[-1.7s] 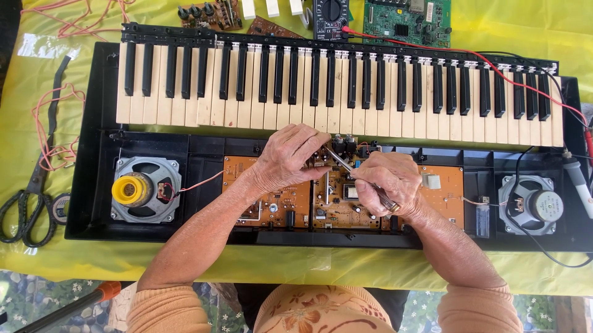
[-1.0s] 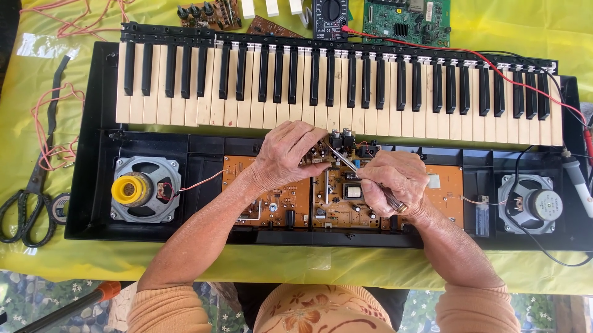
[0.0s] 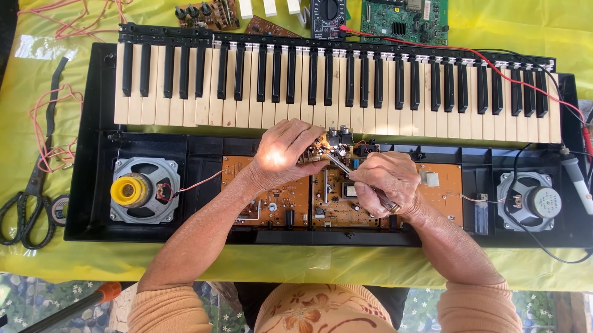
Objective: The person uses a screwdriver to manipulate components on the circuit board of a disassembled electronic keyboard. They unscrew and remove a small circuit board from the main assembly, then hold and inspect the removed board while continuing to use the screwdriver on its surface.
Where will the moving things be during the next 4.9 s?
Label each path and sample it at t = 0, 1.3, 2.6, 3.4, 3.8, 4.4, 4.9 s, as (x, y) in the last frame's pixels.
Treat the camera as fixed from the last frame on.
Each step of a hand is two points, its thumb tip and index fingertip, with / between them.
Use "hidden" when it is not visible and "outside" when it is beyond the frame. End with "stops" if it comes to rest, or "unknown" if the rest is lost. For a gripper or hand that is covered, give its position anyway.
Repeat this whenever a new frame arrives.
clear-handled screwdriver: (363, 182) (395, 171) (377, 179) (372, 179) (370, 179) (425, 156) (419, 154)
small circuit board with jacks and green underside: (322, 146) (335, 151) (337, 159) (334, 160) (332, 159) (327, 154) (325, 150)
left hand: (330, 161)/(326, 131) (331, 167)/(327, 136) (333, 177)/(333, 139) (333, 172)/(329, 141) (336, 173)/(331, 141) (330, 170)/(323, 136) (329, 166)/(319, 132)
right hand: (360, 182)/(354, 182) (379, 139)/(371, 143) (346, 176)/(348, 136) (347, 173)/(346, 139) (343, 173)/(345, 138) (417, 172)/(418, 146) (460, 154)/(424, 149)

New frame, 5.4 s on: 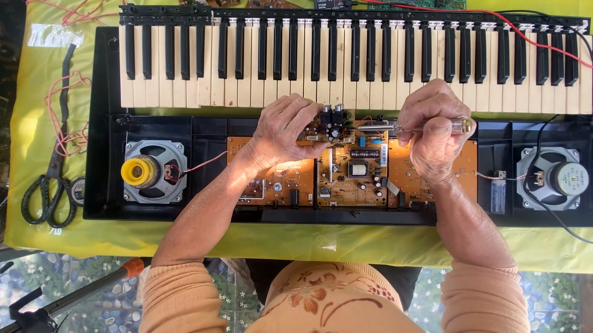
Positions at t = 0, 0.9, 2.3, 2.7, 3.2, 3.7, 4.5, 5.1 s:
clear-handled screwdriver: (412, 127) (411, 126) (405, 138) (408, 138) (403, 143) (407, 148) (403, 198) (400, 193)
small circuit board with jacks and green underside: (325, 127) (327, 127) (327, 129) (330, 131) (330, 132) (334, 139) (340, 152) (337, 146)
left hand: (327, 141)/(323, 109) (329, 141)/(323, 112) (330, 144)/(323, 114) (332, 144)/(326, 116) (331, 145)/(326, 118) (336, 151)/(333, 124) (343, 168)/(334, 136) (342, 162)/(332, 131)
right hand: (444, 124)/(409, 129) (438, 117)/(404, 127) (412, 141)/(393, 140) (412, 136)/(393, 140) (402, 144)/(387, 144) (393, 151)/(387, 147) (386, 205)/(394, 190) (383, 202)/(390, 188)

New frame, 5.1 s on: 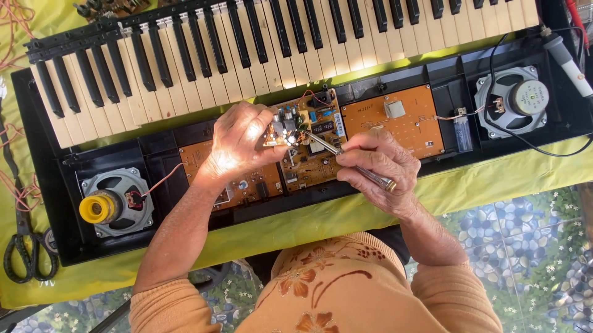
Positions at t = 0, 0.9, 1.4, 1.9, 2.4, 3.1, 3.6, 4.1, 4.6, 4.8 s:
clear-handled screwdriver: (350, 160) (353, 156) (351, 146) (357, 154) (358, 155) (338, 161) (338, 156) (326, 165) (317, 158) (317, 157)
small circuit board with jacks and green underside: (282, 129) (280, 129) (279, 127) (278, 126) (279, 126) (277, 122) (285, 135) (277, 117) (269, 114) (270, 113)
left hand: (292, 143)/(273, 114) (289, 145)/(276, 111) (288, 140)/(273, 111) (286, 139)/(272, 110) (286, 139)/(272, 111) (288, 139)/(270, 110) (293, 156)/(283, 122) (282, 135)/(266, 101) (279, 125)/(259, 94) (278, 128)/(259, 95)
right hand: (336, 173)/(339, 158) (337, 167)/(341, 153) (339, 153)/(342, 142) (347, 165)/(353, 153) (350, 164)/(353, 152) (326, 173)/(333, 162) (324, 169)/(334, 157) (313, 175)/(318, 166) (310, 170)/(308, 162) (310, 170)/(309, 160)

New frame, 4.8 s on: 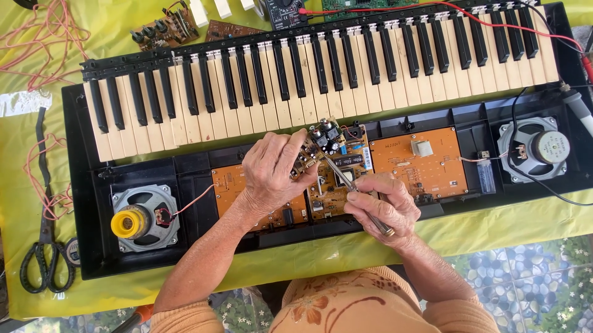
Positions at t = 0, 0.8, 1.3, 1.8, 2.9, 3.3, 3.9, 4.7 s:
clear-handled screwdriver: (357, 192) (358, 187) (362, 184) (365, 185) (359, 181) (357, 179) (361, 178) (365, 180)
small circuit board with jacks and green underside: (315, 148) (321, 156) (322, 158) (322, 157) (319, 153) (316, 149) (314, 148) (292, 130)
left hand: (322, 162)/(307, 131) (325, 167)/(313, 139) (327, 170)/(314, 142) (323, 166)/(311, 140) (322, 164)/(309, 139) (319, 160)/(306, 135) (320, 163)/(305, 132) (276, 139)/(297, 132)
right hand: (348, 204)/(349, 195) (350, 199)/(354, 190) (356, 197)/(360, 186) (360, 198)/(364, 187) (358, 193)/(360, 185) (354, 187)/(356, 184) (358, 186)/(360, 181) (366, 193)/(366, 186)

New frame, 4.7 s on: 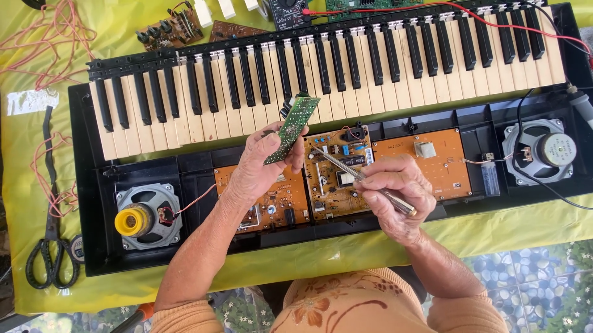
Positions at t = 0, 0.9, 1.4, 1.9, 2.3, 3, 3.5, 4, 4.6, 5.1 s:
clear-handled screwdriver: (365, 180) (349, 177) (350, 174) (382, 156) (374, 151) (368, 156) (368, 157) (372, 159) (370, 167) (367, 165)
small circuit board with jacks and green underside: (293, 130) (294, 136) (296, 128) (321, 146) (324, 149) (324, 154) (324, 154) (328, 159) (320, 176) (319, 173)
left hand: (277, 139)/(297, 132) (274, 145)/(305, 140) (289, 155)/(303, 137) (323, 160)/(308, 123) (322, 161)/(312, 131) (318, 167)/(313, 139) (315, 167)/(309, 140) (320, 171)/(316, 145) (318, 186)/(307, 159) (317, 182)/(306, 156)
right hand: (365, 193)/(365, 186) (344, 188)/(347, 179) (343, 185)/(348, 178) (378, 149)/(372, 147) (383, 142)/(364, 145) (373, 142)/(364, 148) (375, 141)/(366, 147) (377, 142)/(370, 148) (376, 152)/(370, 160) (372, 149)/(367, 156)

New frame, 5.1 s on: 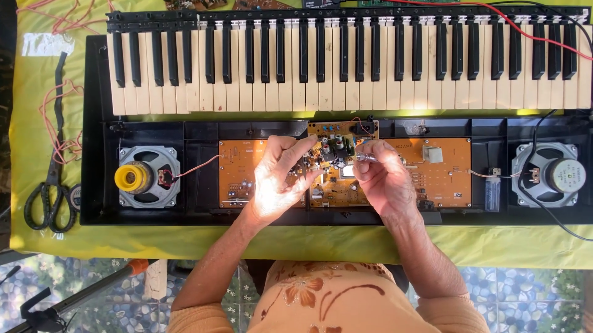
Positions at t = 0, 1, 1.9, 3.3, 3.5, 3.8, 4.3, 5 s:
clear-handled screwdriver: (371, 159) (363, 162) (364, 168) (358, 175) (357, 182) (357, 191) (351, 213) (346, 229)
small circuit board with jacks and green underside: (321, 158) (314, 166) (308, 170) (309, 160) (307, 158) (305, 167) (302, 176) (301, 187)
left hand: (318, 167)/(311, 139) (308, 178)/(298, 144) (311, 185)/(294, 154) (302, 196)/(301, 166) (301, 191)/(309, 164) (290, 186)/(317, 172) (279, 189)/(318, 180) (274, 202)/(320, 191)
right hand: (379, 144)/(372, 150) (371, 152)/(370, 154) (373, 154)/(367, 158) (375, 163)/(365, 169) (380, 173)/(369, 176) (373, 192)/(368, 189) (358, 225)/(360, 214) (348, 247)/(351, 234)

